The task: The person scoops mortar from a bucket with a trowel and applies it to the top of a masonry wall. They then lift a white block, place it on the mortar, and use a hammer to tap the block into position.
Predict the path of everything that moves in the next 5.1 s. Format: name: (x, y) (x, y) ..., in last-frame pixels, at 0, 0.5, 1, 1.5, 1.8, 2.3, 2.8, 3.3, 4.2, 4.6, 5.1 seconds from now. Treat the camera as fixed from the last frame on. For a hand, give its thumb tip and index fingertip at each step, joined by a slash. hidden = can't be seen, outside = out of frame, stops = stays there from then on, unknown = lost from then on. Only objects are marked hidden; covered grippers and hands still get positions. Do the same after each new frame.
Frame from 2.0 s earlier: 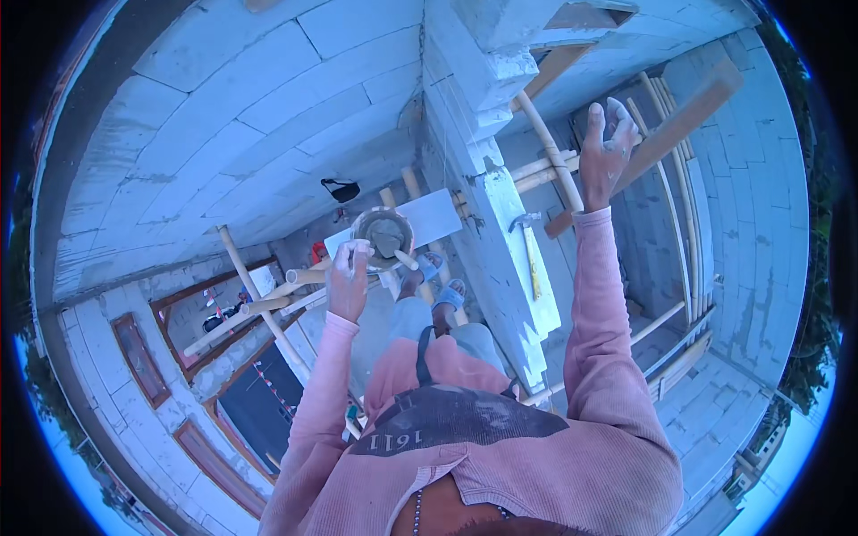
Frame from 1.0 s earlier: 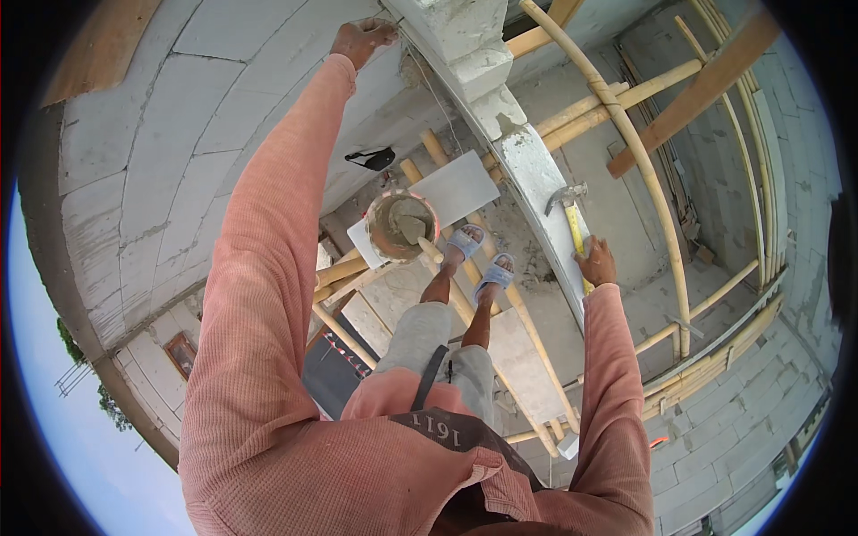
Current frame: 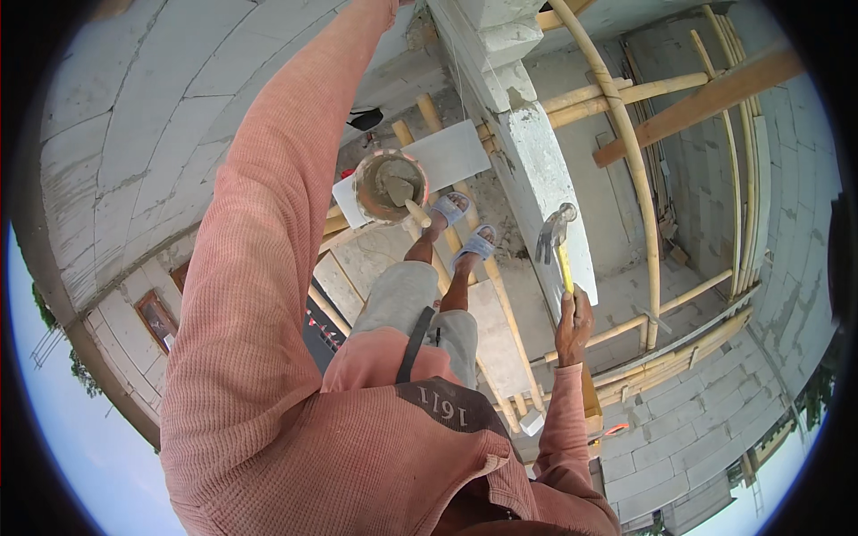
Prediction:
yellow-handled claw hammer: (563, 261) (366, 74) (385, 49) (462, 296) (467, 390) (454, 390) (443, 389) (470, 390) (450, 405) (512, 406) (445, 412)
left hand: outside (257, 65)/(267, 62) (299, 234)/(305, 230) (420, 136)/(427, 134) (470, 137)/(443, 139) (413, 198)/(406, 193) (491, 296)/(489, 280) (407, 275)/(405, 261) (452, 276)/(449, 264) (534, 416)/(515, 406) (476, 404)/(469, 397)
right hand: (569, 294)/(570, 287) (402, 106)/(412, 86) (409, 93)/(421, 76) (462, 321)/(465, 326) (464, 402)/(454, 406) (374, 381)/(375, 384) (441, 405)/(433, 404) (468, 407)/(456, 409) (447, 422)/(441, 420) (503, 436)/(505, 427) (557, 399)/(555, 394)

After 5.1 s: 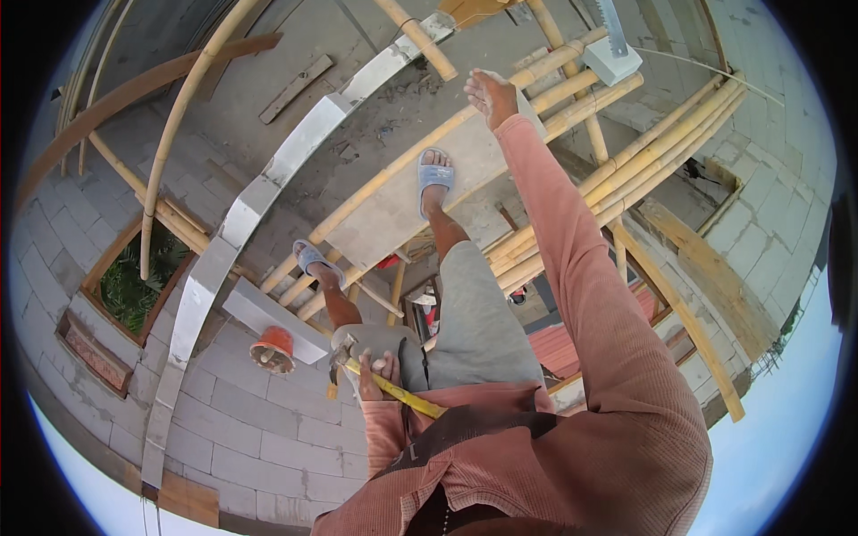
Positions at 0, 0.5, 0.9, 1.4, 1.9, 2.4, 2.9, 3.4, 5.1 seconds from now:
yellow-handled claw hammer: (382, 385) (407, 331) (417, 335) (422, 330) (418, 329) (419, 327) (416, 327) (415, 332) (348, 339)
left hand: (360, 359)/(367, 352) (402, 327)/(407, 319) (406, 331)/(414, 323) (411, 328)/(420, 322) (411, 332)/(418, 328) (412, 328)/(419, 325) (411, 330)/(417, 325) (410, 332)/(419, 329) (343, 331)/(357, 311)
right hand: (478, 70)/(473, 73) (497, 17)/(496, 15) (486, 18)/(486, 16) (489, 36)/(492, 34) (490, 41)/(494, 40) (493, 45)/(497, 43) (489, 43)/(491, 42) (486, 37)/(484, 36) (376, 352)/(384, 336)

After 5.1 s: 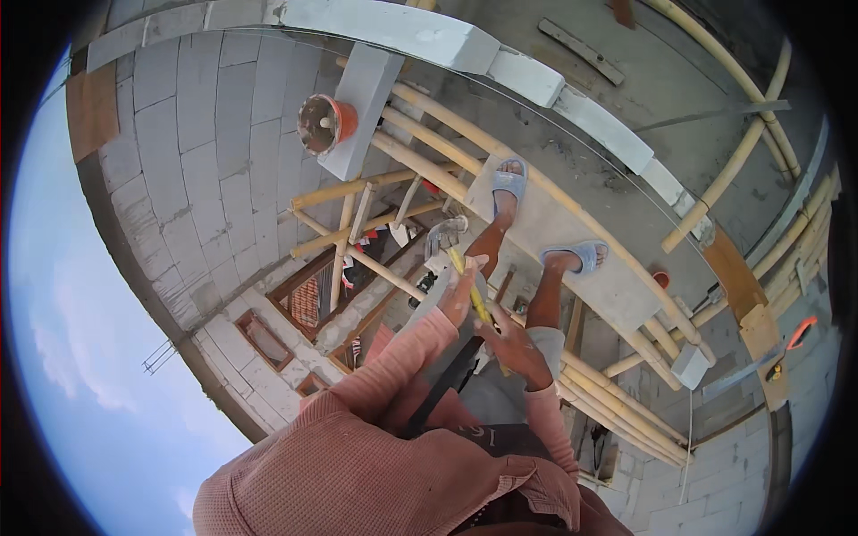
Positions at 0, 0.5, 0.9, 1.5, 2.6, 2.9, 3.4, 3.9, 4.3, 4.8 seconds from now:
yellow-handled claw hammer: (465, 277) (516, 292) (499, 280) (549, 275) (584, 275) (587, 271) (587, 271) hidden hidden hidden
left hand: (465, 264)/(478, 259) (423, 315)/(410, 276) (423, 319)/(431, 283) (453, 333)/(450, 296) (455, 308)/(431, 268) (441, 272)/(430, 255) (410, 292)/(415, 288) (415, 304)/(424, 301) (401, 285)/(407, 284) (351, 194)/(369, 201)
right hand: (477, 323)/(482, 312) (501, 315)/(515, 320) (482, 304)/(497, 308) (542, 293)/(553, 293) (567, 267)/(571, 278) (576, 267)/(581, 266) (556, 226)/(563, 225) (404, 137)/(416, 128) (382, 134)/(392, 124) (338, 115)/(351, 103)

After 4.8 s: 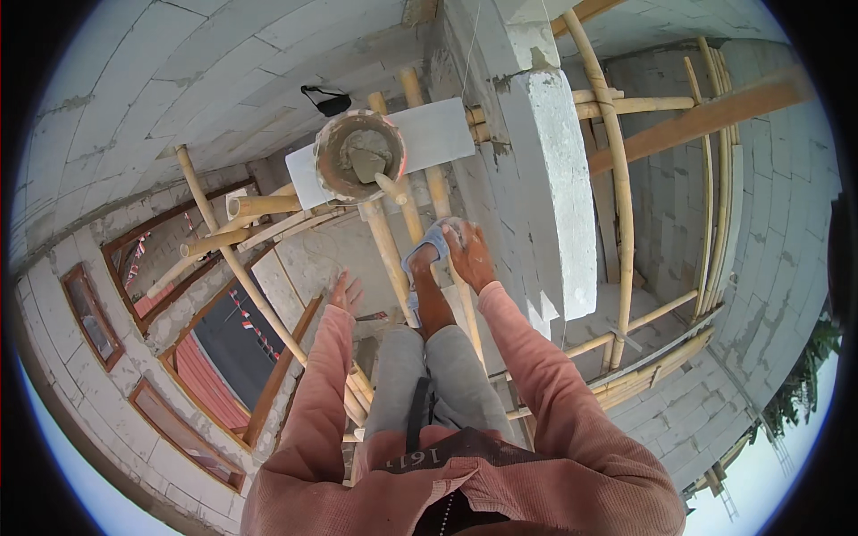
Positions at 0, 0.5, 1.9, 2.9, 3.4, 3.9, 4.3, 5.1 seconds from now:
orange mortar bucket: (361, 155) (363, 153) (391, 175) (430, 199) (427, 196) (448, 153) (417, 147) (349, 239)
wooden-handled trowel: (377, 174) (376, 168) (448, 179) (436, 220) (429, 254) (467, 212) (526, 155) (487, 114)
left hand: (342, 271)/(335, 269) (349, 188)/(353, 190) (363, 235)/(350, 216) (391, 256)/(384, 237) (382, 251)/(372, 226) (404, 210)/(399, 195) (390, 206)/(381, 187) (330, 296)/(323, 274)
right hand: (444, 232)/(454, 221) (386, 183)/(401, 174) (477, 217)/(473, 171) (447, 285)/(450, 246) (445, 301)/(447, 260) (494, 276)/(474, 256) (520, 210)/(517, 192) (466, 151)/(489, 134)

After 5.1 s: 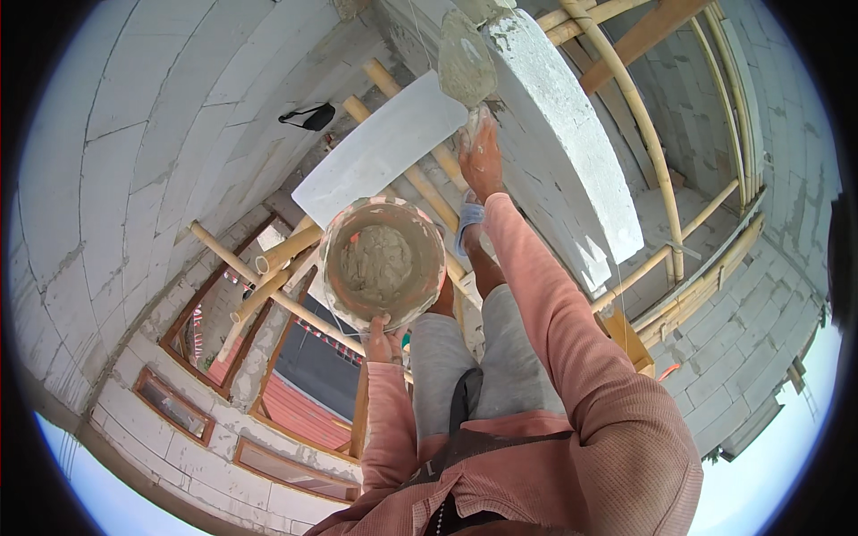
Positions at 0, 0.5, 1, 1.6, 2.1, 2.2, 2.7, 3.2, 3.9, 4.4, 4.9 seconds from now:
orange mortar bucket: (382, 263) (397, 230) (446, 186) (409, 175) (396, 217) (398, 220) (410, 222) (464, 194) (447, 166) (391, 210) (420, 215)
wooden-handled trowel: (469, 83) (492, 123) (460, 234) (516, 171) (502, 128) (511, 112) (507, 176) (469, 244) (531, 185) (519, 168) (498, 143)
left hand: (386, 316)/(373, 297) (397, 285)/(383, 268) (440, 253)/(402, 210) (407, 239)/(394, 223) (395, 277)/(377, 257) (397, 280)/(380, 261) (409, 280)/(394, 261) (452, 255)/(425, 219) (431, 224)/(414, 205) (381, 264)/(365, 246) (407, 270)/(395, 252)
right hand: (463, 128)/(480, 103) (493, 179)/(509, 150) (470, 263)/(471, 240) (528, 216)/(501, 207) (499, 176)/(515, 152) (497, 173)/(512, 149) (508, 228)/(515, 204) (475, 270)/(483, 257) (535, 230)/(521, 216) (513, 208)/(529, 189) (498, 194)/(507, 174)

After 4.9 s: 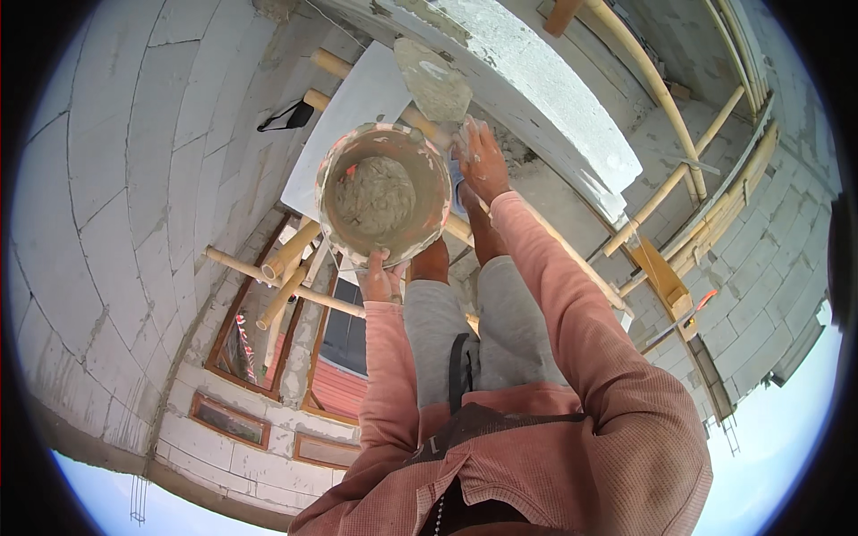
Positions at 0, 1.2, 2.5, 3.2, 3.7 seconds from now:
orange mortar bucket: (383, 193) (419, 177) (407, 183) (405, 191) (407, 195)
wooden-handled trowel: (442, 98) (438, 225) outside outside (581, 36)
left hand: (382, 250)/(371, 235) (411, 238)/(377, 207) (409, 247)/(387, 230) (410, 255)/(388, 240) (411, 256)/(390, 243)
right hand: (459, 149)/(463, 126) (457, 242)/(460, 217) outside/(468, 3) outside (606, 74)/(610, 57)

